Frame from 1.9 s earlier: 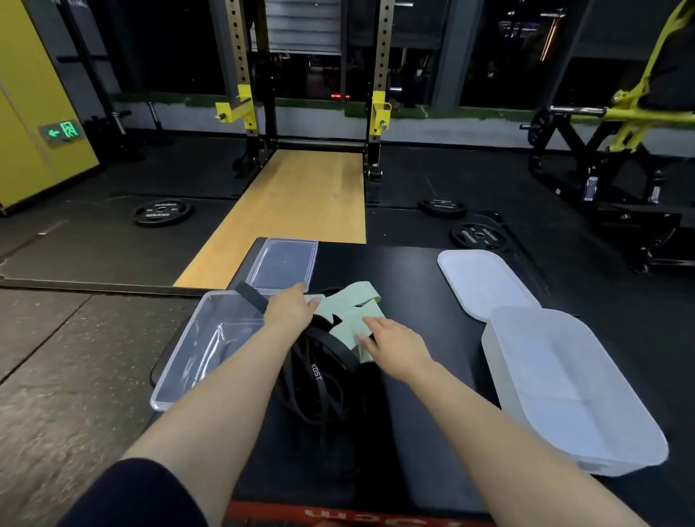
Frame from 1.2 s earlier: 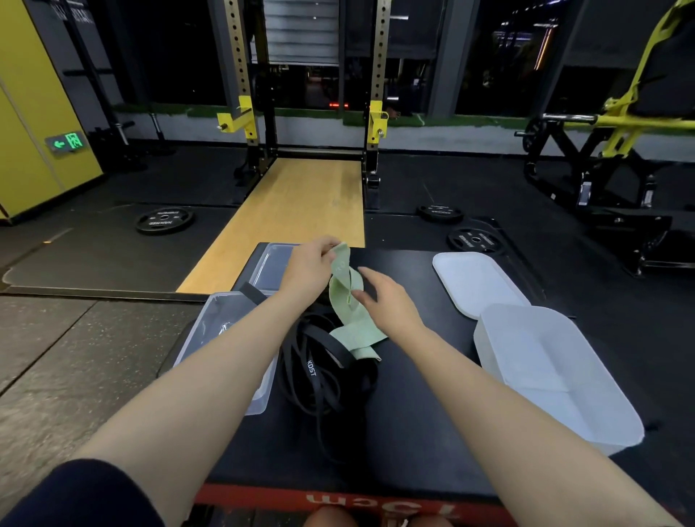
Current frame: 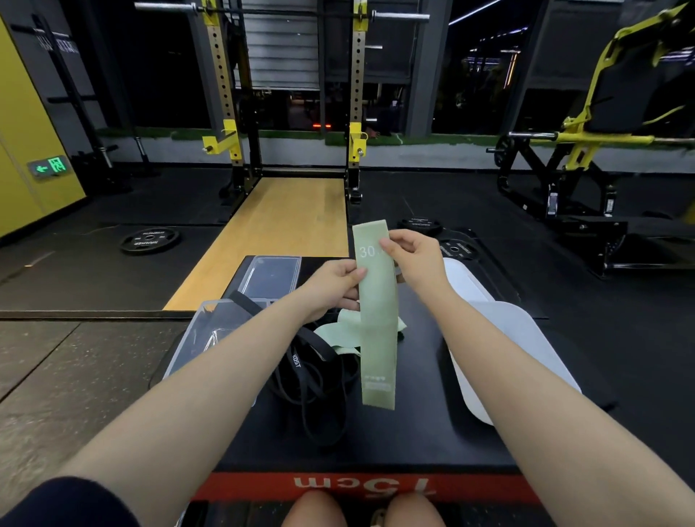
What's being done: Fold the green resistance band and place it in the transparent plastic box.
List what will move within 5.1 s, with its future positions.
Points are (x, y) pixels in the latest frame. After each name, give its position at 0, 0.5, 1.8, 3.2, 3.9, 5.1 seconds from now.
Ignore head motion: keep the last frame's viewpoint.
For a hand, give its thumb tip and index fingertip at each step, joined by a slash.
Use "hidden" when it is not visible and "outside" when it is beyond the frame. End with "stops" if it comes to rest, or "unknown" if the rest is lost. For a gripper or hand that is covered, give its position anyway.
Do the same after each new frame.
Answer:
green resistance band: (378, 315) (395, 339) (392, 353) (389, 354) (390, 351) (390, 348)
black resistance band: (309, 353) (301, 340) (296, 328) stops
green resistance band: (340, 335) (355, 318) (320, 304) (307, 312) (311, 311) (321, 310)
green resistance band: (399, 325) (368, 330) (363, 311) (348, 314) (363, 310) (355, 317)
tangled black resistance bands: (309, 386) (313, 371) (314, 357) (292, 356) stops
left hand: (366, 269)/(379, 272) (367, 370)/(364, 327) (343, 325)/(343, 306) (338, 326)/(331, 317) (366, 319)/(359, 294) (398, 403)/(406, 384)
right hand: (380, 240)/(377, 238) (397, 294)/(393, 294) (394, 315)/(391, 316) (393, 309)/(390, 310) (393, 316)/(386, 313) (412, 402)/(407, 380)

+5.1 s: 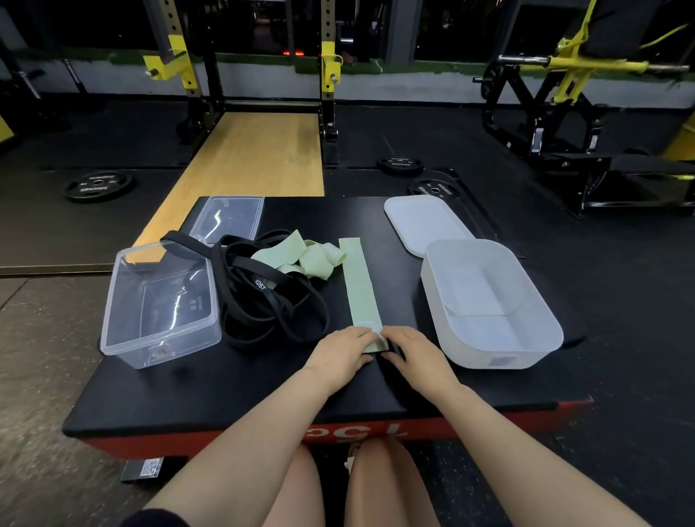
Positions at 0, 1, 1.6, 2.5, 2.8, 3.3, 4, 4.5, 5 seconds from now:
green resistance band: (361, 293) (364, 299) (368, 319) (367, 321) (367, 321) (366, 318) (368, 316) stops
left hand: (369, 351)/(378, 331) (357, 345)/(362, 352) (358, 367)/(365, 369) (370, 378)/(369, 365) (364, 371)/(366, 372) (363, 361)/(366, 363) (365, 362)/(365, 357) (364, 356)/(363, 353) (370, 358)/(371, 349)
right hand: (384, 349)/(379, 327) (386, 348)/(381, 348) (387, 374)/(381, 378) (383, 369)/(380, 371) (384, 372)/(380, 372) (379, 366)/(378, 366) (379, 360)/(380, 362) (378, 359)/(378, 359) (377, 351)/(376, 352)

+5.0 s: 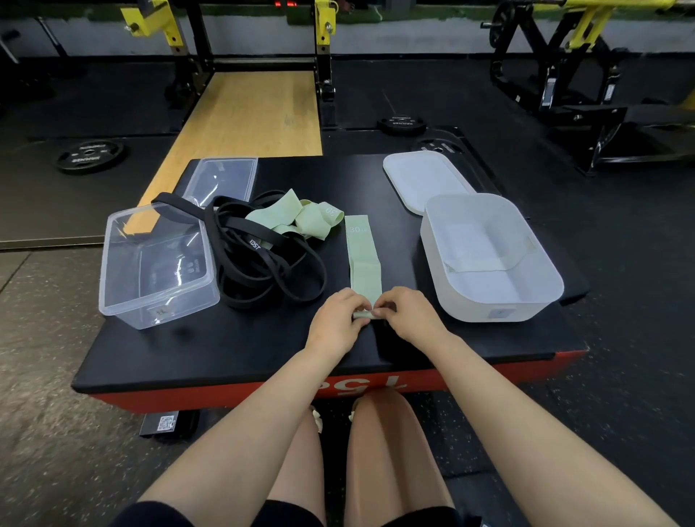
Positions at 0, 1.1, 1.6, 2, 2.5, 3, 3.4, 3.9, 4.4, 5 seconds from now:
green resistance band: (365, 269) (363, 263) (363, 264) (363, 260) (363, 257) (362, 255) (362, 258) (358, 285) stops
left hand: (368, 313)/(369, 305) (366, 301)/(365, 293) (366, 293)/(366, 292) (361, 286)/(361, 286) (362, 283)/(358, 282) (359, 284)/(361, 272) (355, 282)/(358, 275) (364, 311)/(360, 308) (344, 304)/(347, 307) (341, 297)/(354, 299)
right hand: (374, 307)/(374, 308) (374, 301)/(373, 297) (376, 296)/(373, 295) (374, 291)/(374, 288) (374, 290)/(372, 285) (374, 278)/(371, 275) (377, 286)/(372, 277) (378, 309)/(371, 302) (378, 315)/(372, 307) (377, 307)/(375, 310)

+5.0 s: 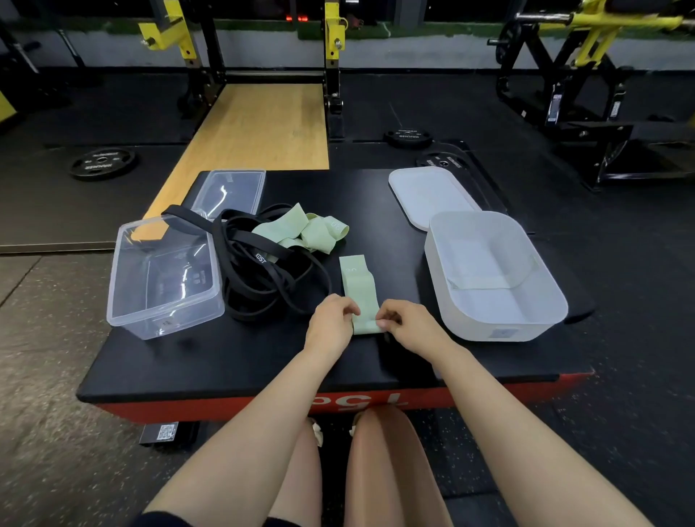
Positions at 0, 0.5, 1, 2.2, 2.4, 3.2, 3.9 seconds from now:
green resistance band: (362, 300) (360, 294) (360, 290) (358, 277) (358, 275) (356, 267) (358, 261)
left hand: (344, 312)/(358, 314) (363, 319)/(360, 309) (365, 310)/(365, 295) (358, 290)/(357, 278) (354, 281)/(356, 270) (353, 276)/(355, 260) (350, 268)/(349, 253)
right hand: (381, 322)/(378, 326) (379, 311)/(376, 312) (376, 306)/(373, 301) (370, 283)/(369, 278) (368, 291)/(367, 281) (367, 273)/(365, 266) (365, 262)/(361, 253)

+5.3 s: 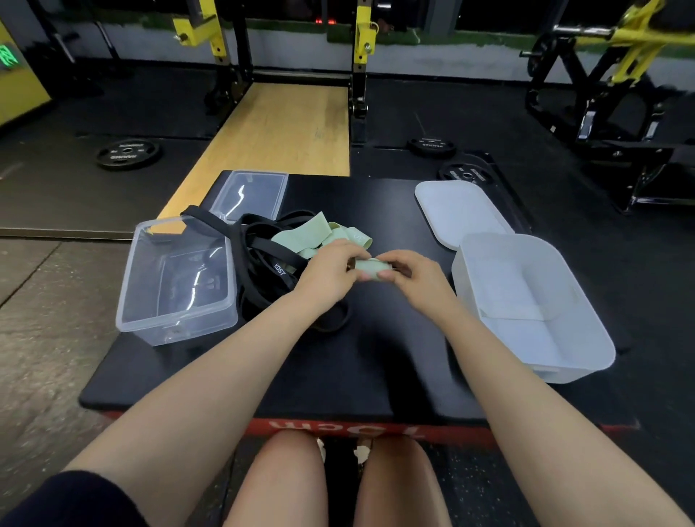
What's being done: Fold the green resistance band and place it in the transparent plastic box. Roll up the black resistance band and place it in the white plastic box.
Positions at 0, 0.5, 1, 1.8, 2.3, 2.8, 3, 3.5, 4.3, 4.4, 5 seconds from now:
green resistance band: (372, 268) (231, 271) (184, 301) (166, 328) (166, 334) (166, 343) (170, 338) stops
black resistance band: (271, 259) (271, 259) (271, 259) (271, 259) (271, 259) (271, 259) (222, 234) (208, 226) (260, 197) (272, 195) (298, 214)
left hand: (365, 271)/(368, 253) (219, 278)/(220, 261) (167, 310)/(169, 293) (142, 326)/(152, 326) (141, 320)/(152, 328) (139, 323)/(166, 311) (144, 268)/(169, 245) (187, 243)/(180, 213) (198, 239)/(197, 209) (203, 233)/(203, 203) (282, 163)/(285, 165)
right hand: (380, 274)/(375, 260) (231, 274)/(227, 259) (179, 305)/(182, 292) (160, 326)/(171, 322) (157, 329)/(163, 332) (181, 277)/(181, 278) (203, 236)/(208, 232) (198, 229)/(202, 216) (258, 200)/(264, 178) (269, 196)/(278, 174) (276, 179)/(286, 152)

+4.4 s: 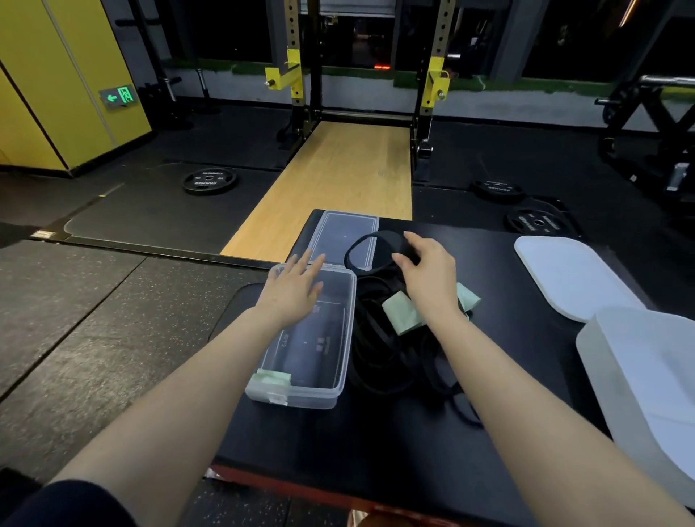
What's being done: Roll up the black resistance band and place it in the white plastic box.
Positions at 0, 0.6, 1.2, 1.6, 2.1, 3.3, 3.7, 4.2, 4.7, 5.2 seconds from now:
black resistance band: (393, 248) (471, 289) (600, 293) (651, 302) (633, 224) (481, 296) (490, 245) (503, 257) (528, 278) (556, 320)
green resistance band: (403, 312) (403, 312) (403, 312) (403, 312) (403, 312) (403, 312) (455, 306) (434, 404) stops
green resistance band: (466, 298) (466, 298) (466, 298) (466, 298) (466, 298) (471, 288) (489, 312) (534, 327) stops
left hand: (320, 280)/(321, 250) (443, 228)/(433, 227) (547, 167)/(549, 149) (539, 193)/(511, 162) (493, 263)/(491, 249) (428, 239)/(441, 244) (434, 178)/(446, 177) (463, 138)/(473, 137) (483, 151)/(492, 155) (516, 215)/(527, 236)
right hand: (398, 252)/(406, 230) (436, 245)/(444, 216) (489, 235)/(534, 155) (502, 220)/(503, 204) (551, 139)/(550, 118) (453, 290)/(449, 301) (494, 292)/(492, 302) (463, 270)/(460, 248) (475, 249)/(473, 217) (506, 241)/(490, 236)

